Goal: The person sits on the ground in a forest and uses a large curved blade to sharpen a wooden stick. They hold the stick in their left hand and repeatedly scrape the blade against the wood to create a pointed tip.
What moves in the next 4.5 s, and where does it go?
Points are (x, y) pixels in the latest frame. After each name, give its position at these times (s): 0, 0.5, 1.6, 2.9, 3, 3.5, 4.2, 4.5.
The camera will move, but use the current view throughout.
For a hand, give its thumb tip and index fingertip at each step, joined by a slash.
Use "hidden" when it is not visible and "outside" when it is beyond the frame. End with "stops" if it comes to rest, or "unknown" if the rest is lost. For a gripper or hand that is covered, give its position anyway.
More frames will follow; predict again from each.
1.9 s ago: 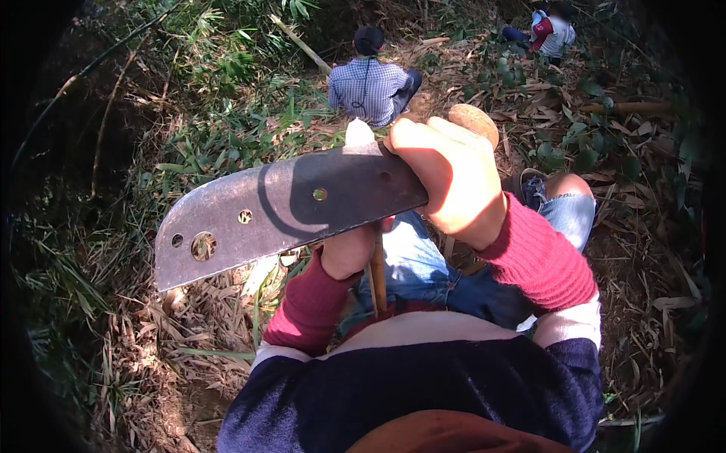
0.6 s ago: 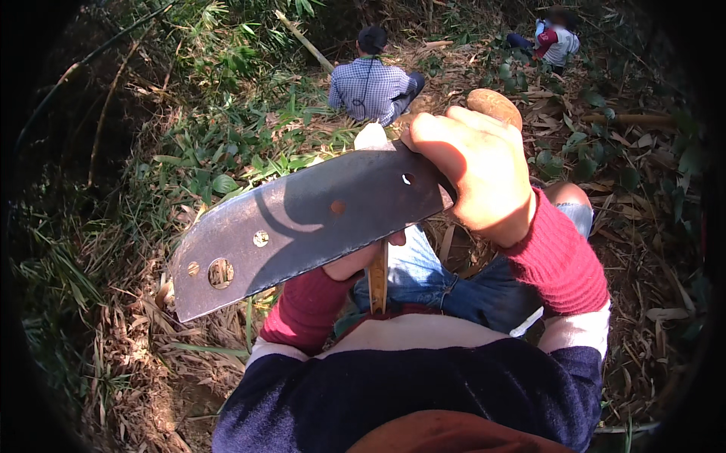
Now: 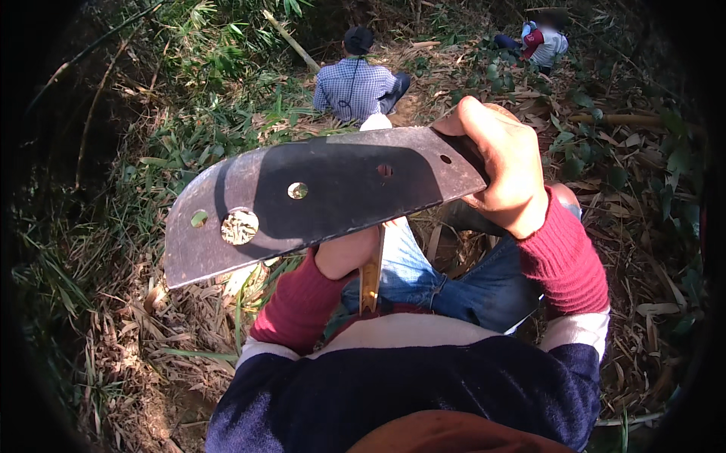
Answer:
large curved knife with holes: (346, 185) (380, 155) (332, 137) (347, 194) (348, 184) (444, 76) (367, 118) (473, 52)
split bamboo stick: (373, 249) (364, 244) (376, 231) (378, 266) (380, 258) (376, 223) (381, 236) (374, 212)
left hand: (382, 188)/(396, 176) (362, 182)/(374, 176) (370, 169)/(392, 166) (379, 210)/(398, 200) (382, 201)/(402, 195) (374, 173)/(390, 162) (398, 224)/(416, 214) (389, 168)/(391, 146)
right hand: (441, 161)/(454, 129) (440, 129)/(440, 112) (454, 147)/(457, 124) (430, 166)/(422, 139) (426, 154)/(416, 128) (490, 125)/(498, 105) (453, 111)/(451, 95) (495, 103)/(507, 98)

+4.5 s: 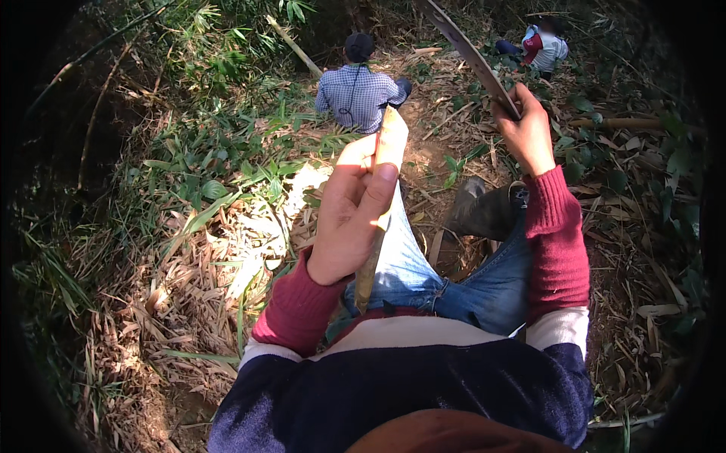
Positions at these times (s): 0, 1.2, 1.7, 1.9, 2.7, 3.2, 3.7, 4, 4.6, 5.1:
large curved knife with holes: (474, 59) (481, 88) (372, 180) (366, 179) (380, 128) (356, 176) (344, 168) (494, 64) (488, 60) (509, 82)
split bamboo stick: (377, 215) (398, 221) (384, 248) (384, 247) (380, 236) (382, 246) (367, 240) (351, 238) (316, 201) (365, 200)
left hand: (392, 172)/(394, 151) (416, 168)/(409, 150) (397, 200)/(413, 196) (404, 214)/(410, 195) (411, 176)/(412, 160) (402, 193)/(416, 191) (376, 167)/(389, 182) (347, 170)/(375, 183) (292, 140)/(323, 90) (346, 100)/(384, 97)
right hand: (496, 108)/(507, 103) (472, 129)/(474, 116) (453, 174)/(458, 144) (460, 169)/(454, 144) (482, 164)/(473, 140) (424, 175)/(437, 141) (389, 156)/(398, 134) (503, 88)/(513, 88) (512, 98)/(520, 96) (528, 112)/(536, 110)

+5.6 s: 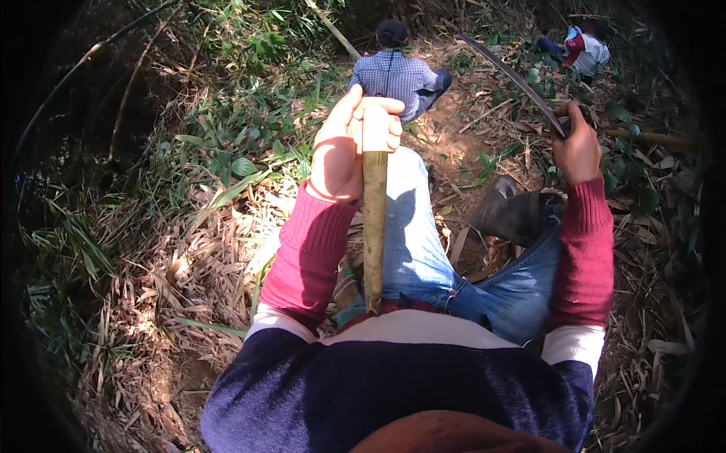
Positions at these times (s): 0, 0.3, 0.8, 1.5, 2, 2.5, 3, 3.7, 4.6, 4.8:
large curved knife with holes: (526, 87) (523, 90) (522, 91) (471, 61) (395, 108) (365, 207) (449, 85) (369, 152) (501, 94) (364, 123)
split bamboo stick: (374, 205) (377, 208) (386, 212) (371, 185) (371, 208) (381, 253) (383, 209) (389, 243) (375, 227) (384, 224)
left hand: (356, 91)/(396, 103) (359, 100)/(405, 100) (373, 131)/(424, 130) (377, 89)/(384, 90) (378, 139)/(401, 159) (385, 193)/(404, 205) (392, 170)/(410, 173) (405, 173)/(418, 175) (377, 181)/(395, 174) (386, 183)/(403, 172)
right hand: (556, 127)/(562, 114) (555, 127)/(559, 112) (555, 131)/(558, 113) (518, 120)/(522, 96) (473, 150)/(476, 126) (426, 200)/(439, 171) (482, 134)/(491, 119) (451, 177)/(454, 146) (495, 112)/(513, 116) (460, 165)/(469, 144)

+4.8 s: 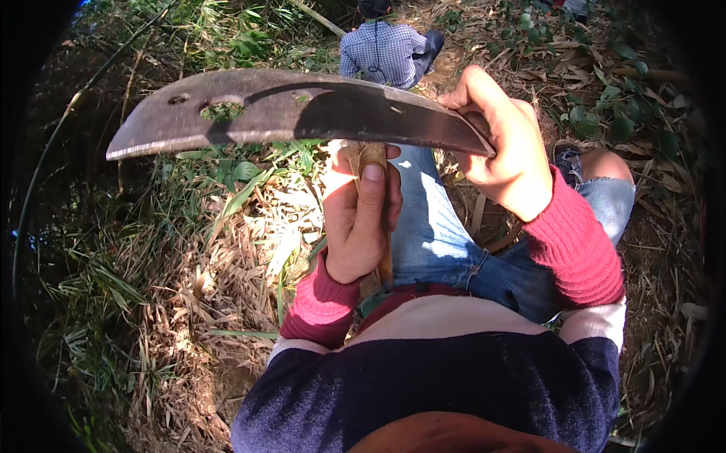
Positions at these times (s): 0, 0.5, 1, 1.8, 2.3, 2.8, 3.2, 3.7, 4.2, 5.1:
large curved knife with holes: (335, 109) (354, 176) (458, 46) (363, 169) (413, 57) (343, 190) (352, 187) (425, 57) (343, 189) (365, 68)
split bamboo stick: (380, 215) (391, 247) (371, 208) (389, 247) (364, 212) (380, 274) (372, 237) (358, 176) (360, 189) (364, 213)
left hand: (372, 170)/(392, 152) (389, 182)/(404, 171) (364, 154)/(386, 139) (392, 174)/(404, 172) (349, 161)/(376, 154) (387, 199)/(395, 184) (388, 189)/(401, 175) (366, 171)/(377, 146) (391, 194)/(400, 175) (360, 165)/(388, 158)
right hand: (455, 133)/(460, 107) (430, 154)/(431, 131) (472, 83)/(484, 71) (430, 148)/(421, 133) (470, 103)/(473, 82) (423, 166)/(422, 139) (423, 161)/(423, 135) (478, 99)/(484, 87) (417, 171)/(420, 146) (453, 114)/(464, 103)

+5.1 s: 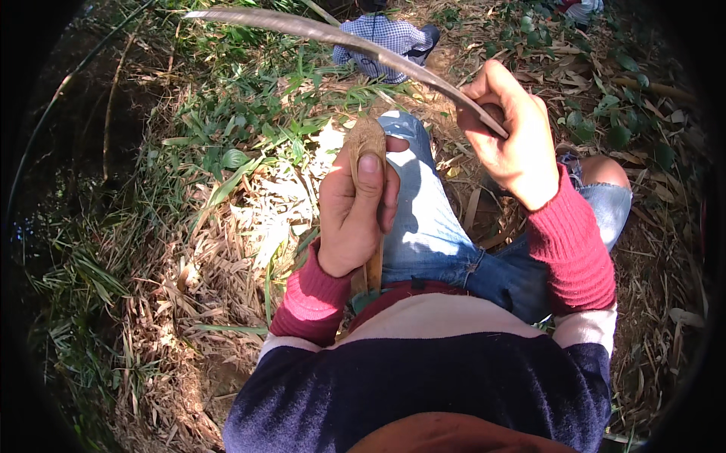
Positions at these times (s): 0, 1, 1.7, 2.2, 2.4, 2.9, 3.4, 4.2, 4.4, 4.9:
large curved knife with holes: (380, 53) (493, 45) (454, 48) (449, 49) (449, 51) (445, 53) (443, 57) (439, 64) (439, 60) (367, 84)
split bamboo stick: (371, 206) (365, 210) (393, 212) (392, 212) (392, 212) (392, 208) (391, 214) (388, 209) (387, 202) (381, 201)
left hand: (371, 154)/(397, 149) (359, 164)/(389, 160) (397, 168)/(406, 118) (399, 169)/(406, 126) (397, 168)/(409, 133) (392, 158)/(416, 131) (405, 160)/(404, 143) (415, 171)/(419, 140) (418, 172)/(421, 130) (387, 142)/(408, 137)
right hand: (467, 109)/(481, 99) (512, 80)/(519, 69) (505, 97)/(509, 85) (497, 97)/(505, 88) (496, 97)/(505, 88) (495, 101)/(502, 89) (492, 104)/(498, 90) (488, 108)/(493, 94) (489, 107)/(495, 93) (461, 130)/(468, 112)

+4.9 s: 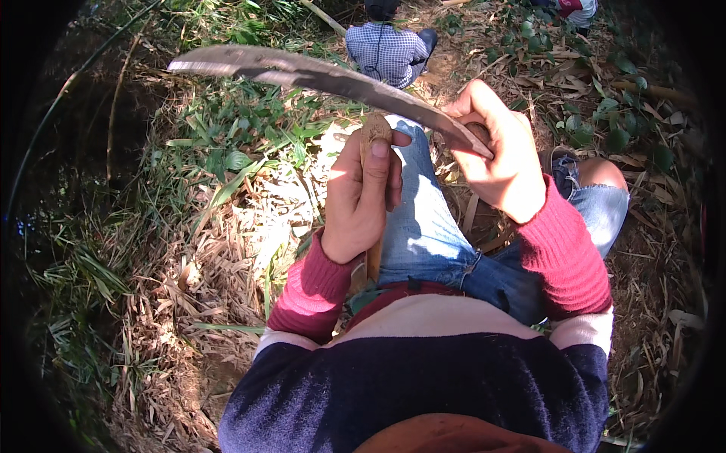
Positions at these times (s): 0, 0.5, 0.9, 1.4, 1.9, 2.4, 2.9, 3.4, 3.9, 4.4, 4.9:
large curved knife with holes: (363, 89) (355, 170) (481, 40) (355, 170) (374, 181) (479, 45) (443, 68) (383, 195) (441, 65) (366, 182) (385, 161)
split bamboo stick: (375, 202) (378, 258) (381, 207) (387, 231) (387, 235) (384, 203) (399, 203) (395, 255) (384, 216) (385, 242) (388, 236)
left hand: (381, 144)/(403, 140) (391, 175)/(404, 165) (396, 170)/(417, 179) (390, 164)/(408, 165) (386, 162)/(407, 176) (377, 140)/(407, 156) (424, 145)/(425, 137) (400, 162)/(422, 151) (387, 156)/(410, 171) (393, 170)/(411, 175) (406, 179)/(422, 186)
right hand: (453, 133)/(459, 115) (432, 154)/(430, 134) (523, 83)/(530, 74) (438, 148)/(459, 126) (443, 141)/(455, 116) (533, 99)/(541, 80) (505, 122)/(520, 107) (446, 171)/(450, 133) (499, 80)/(500, 66) (447, 157)/(465, 124) (460, 115)/(467, 91)

